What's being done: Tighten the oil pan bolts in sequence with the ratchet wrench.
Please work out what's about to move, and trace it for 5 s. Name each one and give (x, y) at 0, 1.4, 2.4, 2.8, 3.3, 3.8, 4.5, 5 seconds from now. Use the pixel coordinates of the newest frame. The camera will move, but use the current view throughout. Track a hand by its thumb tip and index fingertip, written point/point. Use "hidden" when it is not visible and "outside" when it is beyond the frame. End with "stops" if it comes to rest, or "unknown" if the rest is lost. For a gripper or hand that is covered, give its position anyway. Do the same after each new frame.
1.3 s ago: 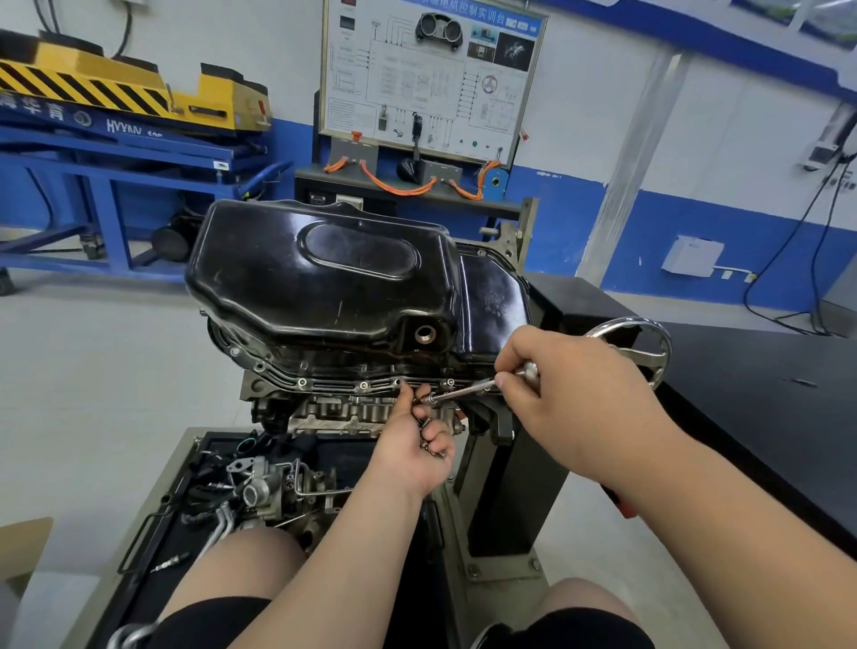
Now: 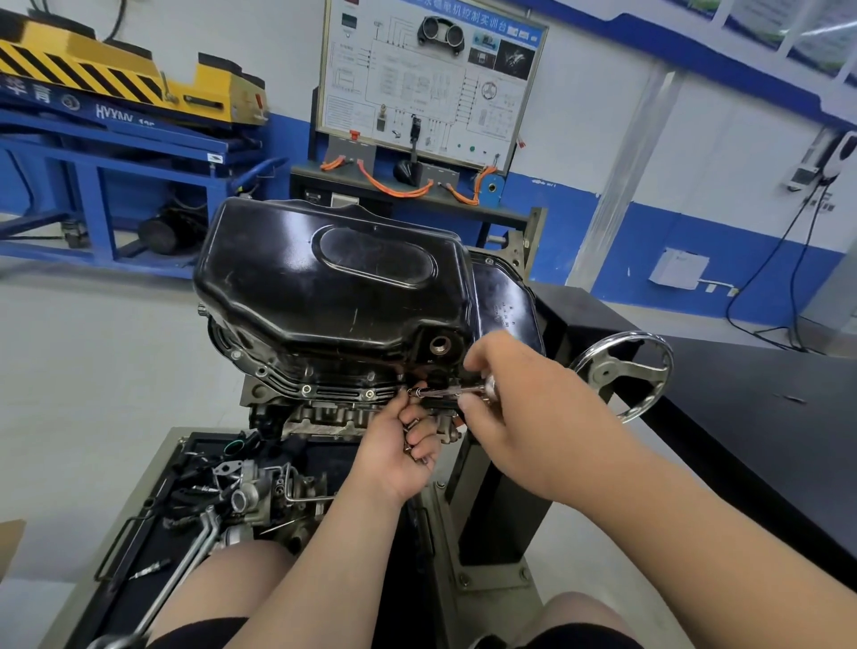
ratchet wrench with red handle and extension bar: (487, 388) (462, 420) (453, 362) (477, 435) (457, 340) (460, 360) (468, 354) (544, 324)
handful of small metal bolts: (411, 439) (414, 429) (411, 425) (411, 425) (409, 428) (413, 428) (398, 443) (381, 448)
left hand: (407, 390)/(416, 399) (410, 381)/(424, 393) (409, 382)/(416, 391) (412, 383)/(415, 393) (410, 381)/(421, 389) (413, 382)/(421, 389) (397, 397)/(415, 400) (390, 411)/(412, 408)
right hand: (460, 387)/(462, 364) (440, 348)/(510, 394) (422, 358)/(491, 361) (412, 356)/(484, 369) (431, 342)/(466, 326) (445, 366)/(447, 338) (446, 344)/(448, 346) (533, 306)/(520, 324)

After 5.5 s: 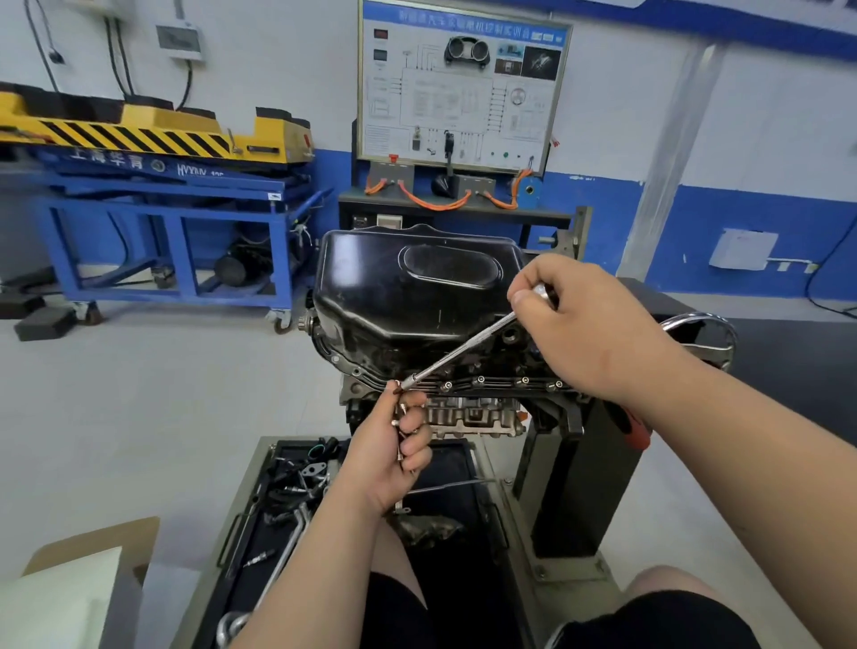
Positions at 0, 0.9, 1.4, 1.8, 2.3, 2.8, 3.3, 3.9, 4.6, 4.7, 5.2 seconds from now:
ratchet wrench with red handle and extension bar: (536, 294) (474, 289) (493, 290) (464, 320) (371, 390) (364, 382) (357, 338) (342, 349) (335, 365) (334, 362) (344, 349)
handful of small metal bolts: (399, 436) (345, 454) (354, 455) (358, 449) (375, 423) (362, 422) (358, 413) stops
left hand: (392, 380)/(416, 401) (359, 414)/(344, 440) (371, 412)/(355, 438) (372, 398)/(355, 427) (363, 372)/(366, 393) (365, 374)/(364, 384) (359, 364)/(364, 372) (362, 365)/(358, 375) (361, 375)/(355, 384) (362, 374)/(355, 381) (365, 368)/(366, 376)
right hand: (515, 288)/(506, 305) (454, 280)/(447, 306) (471, 283)/(465, 308) (439, 322)/(438, 337) (383, 411)/(389, 408) (368, 381)/(369, 368) (359, 341)/(323, 326) (341, 342)/(324, 322) (351, 357)/(313, 324) (339, 331)/(331, 309) (346, 346)/(337, 321)

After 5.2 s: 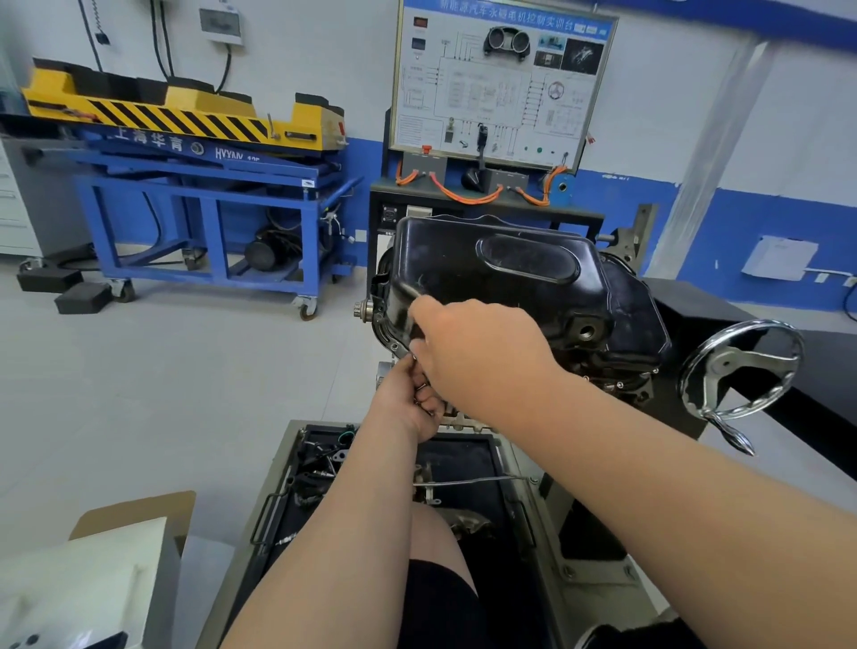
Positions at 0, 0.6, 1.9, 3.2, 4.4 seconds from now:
ratchet wrench with red handle and extension bar: (431, 337) (451, 320) (663, 134) (684, 183) (643, 152)
handful of small metal bolts: (422, 400) (415, 398) (470, 185) (517, 243) (514, 244)
left hand: (424, 358)/(428, 366) (418, 364)/(415, 368) (488, 167)/(492, 159) (536, 234)/(537, 249) (528, 240)/(535, 251)
right hand: (429, 335)/(421, 309) (447, 278)/(445, 285) (634, 123)/(626, 134) (655, 174)/(649, 175) (618, 142)/(620, 151)

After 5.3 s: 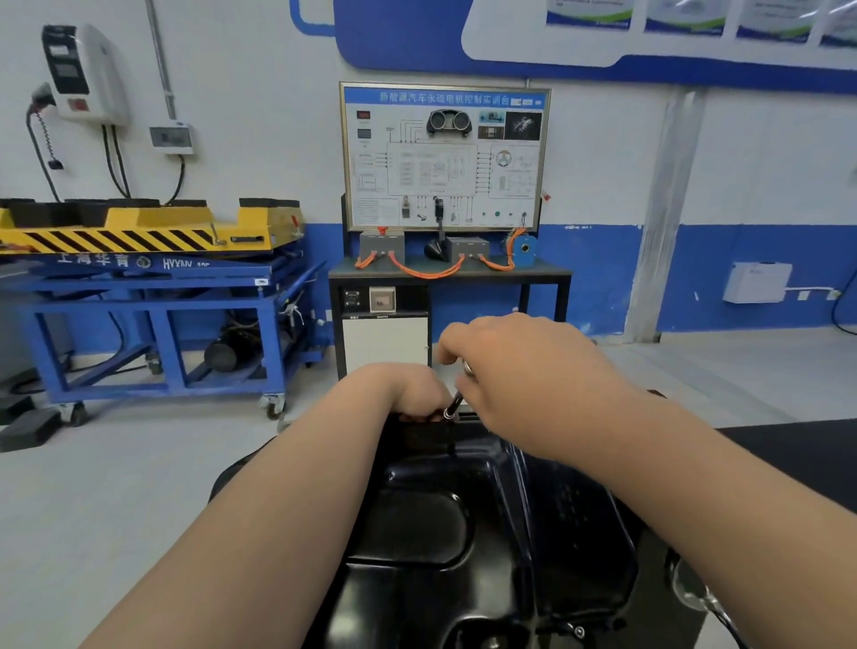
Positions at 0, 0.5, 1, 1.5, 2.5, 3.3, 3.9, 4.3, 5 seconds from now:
ratchet wrench with red handle and extension bar: (462, 388) (458, 392) (457, 393) (465, 371) (434, 379) (474, 415) (510, 446) (520, 503) (463, 375)
left hand: (437, 408)/(435, 421) (432, 402)/(440, 419) (439, 404)/(438, 419) (434, 399)/(427, 406) (432, 405)/(436, 403) (430, 408)/(438, 403) (440, 417)/(455, 434) (431, 415)/(443, 431) (441, 412)/(450, 415)
right hand: (456, 365)/(436, 352) (453, 344)/(457, 330) (447, 353)/(443, 325) (445, 365)/(429, 336) (439, 377)/(427, 352) (432, 381)/(440, 358) (473, 356)/(536, 374) (454, 408)/(523, 428) (479, 340)/(487, 357)

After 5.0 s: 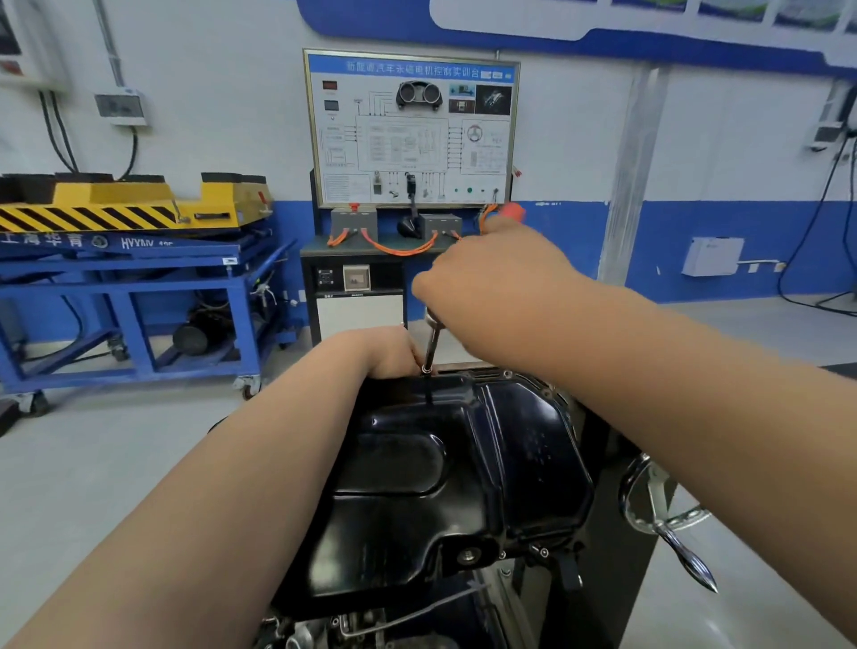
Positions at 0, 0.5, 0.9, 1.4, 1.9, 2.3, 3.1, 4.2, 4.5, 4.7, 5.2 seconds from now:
ratchet wrench with red handle and extension bar: (437, 321) (511, 225) (632, 244) (637, 263) (650, 265) (643, 269) (576, 300) (516, 339) (505, 345) (496, 349) (494, 356)
left hand: (418, 370)/(427, 373) (403, 330)/(403, 345) (474, 321)/(462, 335) (482, 344)/(474, 356) (466, 357)/(480, 361) (463, 355)/(473, 361) (465, 362)/(475, 366) (460, 366)/(478, 373) stops
right hand: (451, 291)/(458, 302) (487, 234)/(512, 250) (602, 248)/(635, 272) (608, 268)/(645, 288) (620, 267)/(664, 292) (613, 270)/(650, 296) (543, 302)/(569, 302) (507, 332)/(488, 314) (512, 349)/(485, 327) (504, 329)/(500, 314) (503, 333)/(500, 320)

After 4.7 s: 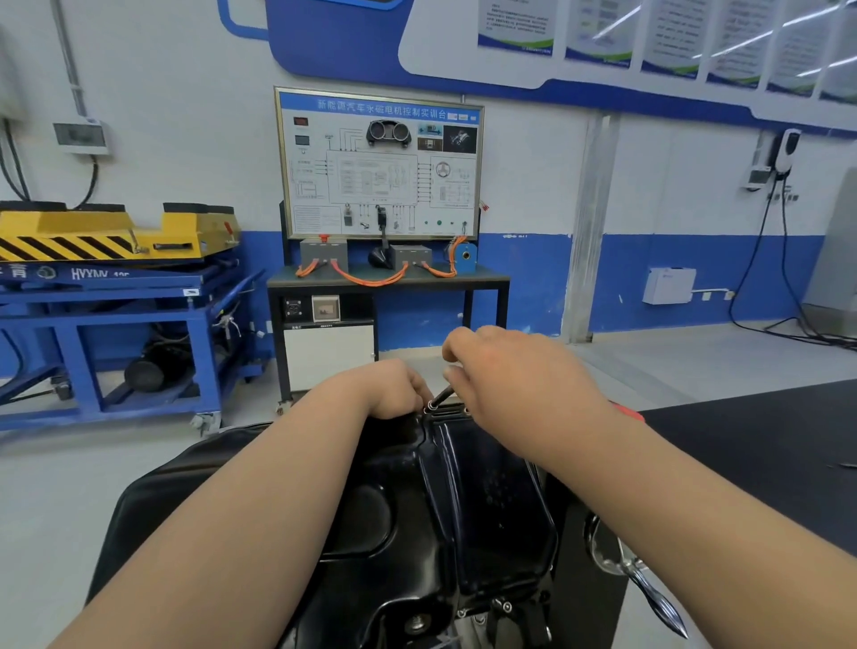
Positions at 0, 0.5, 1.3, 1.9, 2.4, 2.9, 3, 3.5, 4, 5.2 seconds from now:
ratchet wrench with red handle and extension bar: (447, 389) (446, 397) (439, 395) (543, 414) (554, 412) (551, 415) (471, 424) (477, 425) (536, 429) (559, 297)
left hand: (414, 404)/(431, 409) (414, 404)/(433, 411) (414, 402)/(430, 407) (460, 394)/(452, 401) (459, 391)/(447, 394) (452, 387)/(439, 400) (446, 386)/(439, 388) (443, 387)/(429, 397) (453, 388)/(440, 392) (386, 368)/(407, 355)
right hand: (455, 368)/(451, 353) (454, 372)/(451, 358) (448, 385)/(428, 357) (440, 348)/(455, 353) (456, 342)/(497, 346) (437, 340)/(493, 347) (427, 346)/(490, 358) (431, 342)/(483, 351) (441, 344)/(485, 353) (534, 294)/(532, 301)

